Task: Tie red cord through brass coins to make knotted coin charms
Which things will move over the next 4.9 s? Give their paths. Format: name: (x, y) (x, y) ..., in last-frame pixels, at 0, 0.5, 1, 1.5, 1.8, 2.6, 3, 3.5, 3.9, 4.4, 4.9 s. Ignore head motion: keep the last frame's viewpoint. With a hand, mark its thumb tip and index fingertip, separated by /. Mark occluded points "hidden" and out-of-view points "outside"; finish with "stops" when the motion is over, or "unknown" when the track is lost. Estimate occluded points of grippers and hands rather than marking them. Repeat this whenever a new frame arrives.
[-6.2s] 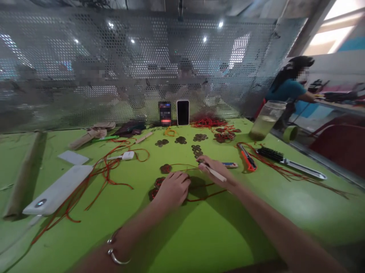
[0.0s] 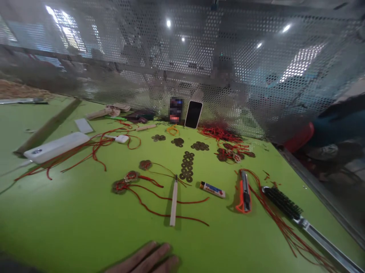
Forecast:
coin charm with short red cord: (132, 176) (132, 176) (132, 176) (132, 176) (132, 176) (132, 176) (132, 176) (132, 176) (132, 176) (132, 176) (143, 176)

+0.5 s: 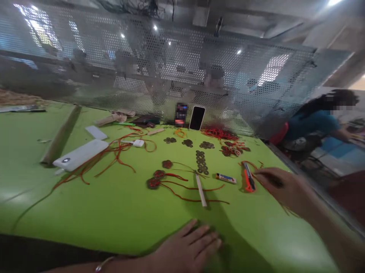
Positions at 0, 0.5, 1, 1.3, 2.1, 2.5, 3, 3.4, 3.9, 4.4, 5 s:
coin charm with short red cord: (160, 174) (160, 174) (160, 174) (160, 174) (160, 174) (160, 174) (160, 174) (160, 174) (160, 174) (170, 173) (174, 174)
left hand: (207, 263)/(219, 239) (160, 191)/(165, 179) (157, 185)/(163, 179) (157, 186)/(163, 179) (157, 188)/(163, 178) (157, 188)/(163, 179) (161, 188)/(169, 175) (166, 189)/(171, 173) (165, 187)/(171, 173) (167, 187)/(172, 171) (173, 176)/(175, 175)

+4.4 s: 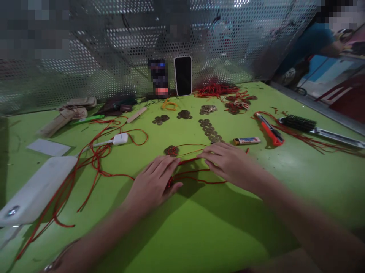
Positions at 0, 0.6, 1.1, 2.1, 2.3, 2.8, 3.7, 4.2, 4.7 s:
lighter: (247, 141) (247, 141) (247, 141) (247, 141) (247, 141) (247, 141) (247, 141) (247, 141) (239, 135)
coin charm with short red cord: (178, 163) (184, 162) (181, 167) (177, 171) (177, 172) (176, 174) (175, 173) (164, 165) (159, 156)
left hand: (183, 184)/(180, 160) (185, 166)/(186, 163) (197, 170)/(197, 176) (189, 172)/(188, 177) (190, 173)/(189, 178) (191, 175)/(190, 179) (191, 174)/(190, 179) (178, 164)/(178, 169) (172, 156)/(174, 160)
right hand: (206, 163)/(198, 158) (200, 160)/(196, 157) (213, 156)/(209, 153) (208, 162)/(206, 164) (207, 162)/(207, 166) (209, 155)/(214, 166) (209, 161)/(210, 160) (245, 132)/(242, 127) (239, 129)/(233, 129)

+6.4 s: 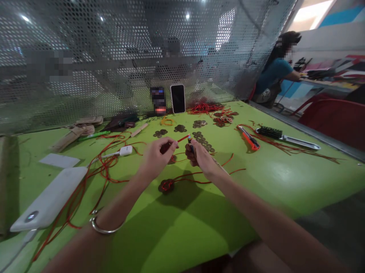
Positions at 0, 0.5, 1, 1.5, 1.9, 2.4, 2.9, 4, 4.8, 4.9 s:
wooden-handled craft knife: (220, 166) (220, 166) (220, 166) (220, 166) (220, 166) (219, 163) (211, 159) (207, 163) stops
lighter: (191, 146) (192, 146) (192, 146) (222, 141) (231, 151) (234, 152) (237, 153) stops
coin charm with short red cord: (166, 147) (167, 147) (166, 148) (169, 160) (169, 168) stops
left hand: (178, 144)/(177, 149) (178, 144)/(177, 150) (178, 144)/(177, 149) (179, 159)/(178, 165) (177, 169)/(175, 175) (177, 170)/(174, 177) stops
right hand: (189, 140)/(191, 151) (189, 139)/(192, 151) (189, 138)/(192, 151) (220, 141)/(220, 146) (222, 153)/(225, 150) (213, 155)/(207, 154) (199, 157)/(197, 159) (196, 165)/(195, 167) stops

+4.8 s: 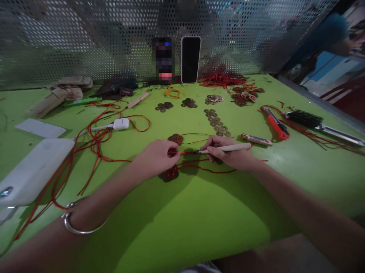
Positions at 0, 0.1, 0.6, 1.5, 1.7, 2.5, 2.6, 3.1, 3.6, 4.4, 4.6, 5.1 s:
wooden-handled craft knife: (224, 149) (225, 147) (225, 148) (231, 142) (228, 145) stops
coin charm with short red cord: (172, 152) (172, 152) (172, 152) (179, 147) (178, 145) (171, 151) (169, 152) (169, 154) (151, 151) stops
left hand: (181, 154)/(174, 161) (181, 154)/(174, 161) (181, 155)/(175, 160) (192, 149)/(185, 149) (189, 149)/(184, 149) (169, 156)/(172, 147) (164, 158)/(171, 150) (155, 164)/(169, 154) (181, 163)/(190, 152) (184, 162)/(191, 153) stops
right hand: (206, 149)/(206, 153) (207, 147)/(207, 151) (208, 147)/(207, 151) (212, 141)/(212, 147) (208, 145)/(207, 150) (208, 145)/(205, 150) (209, 142)/(206, 148) (209, 145)/(206, 150) stops

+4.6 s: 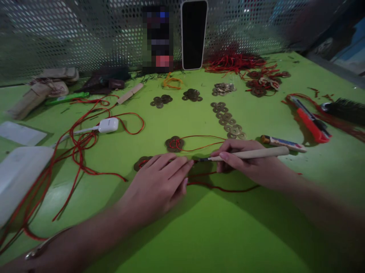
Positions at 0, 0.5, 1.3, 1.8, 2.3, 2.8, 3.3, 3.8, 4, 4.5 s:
wooden-handled craft knife: (244, 155) (244, 155) (243, 154) (244, 156) (243, 155) (244, 155) (244, 158) (244, 161) (245, 163) (257, 150)
left hand: (186, 177)/(194, 163) (186, 178)/(194, 163) (186, 179)/(193, 164) (186, 179)/(194, 164) (186, 178)/(194, 163) (186, 178)/(193, 164) (187, 178)/(194, 164) (187, 178)/(194, 164) (186, 178)/(194, 165) (190, 162)/(193, 162)
right hand: (217, 156)/(216, 162) (217, 156)/(215, 162) (215, 156)/(215, 159) (216, 156)/(218, 163) (216, 155)/(217, 161) (217, 155)/(217, 162) (216, 158)/(216, 163) (214, 162)/(218, 168) (214, 162)/(221, 169) (229, 143)/(233, 156)

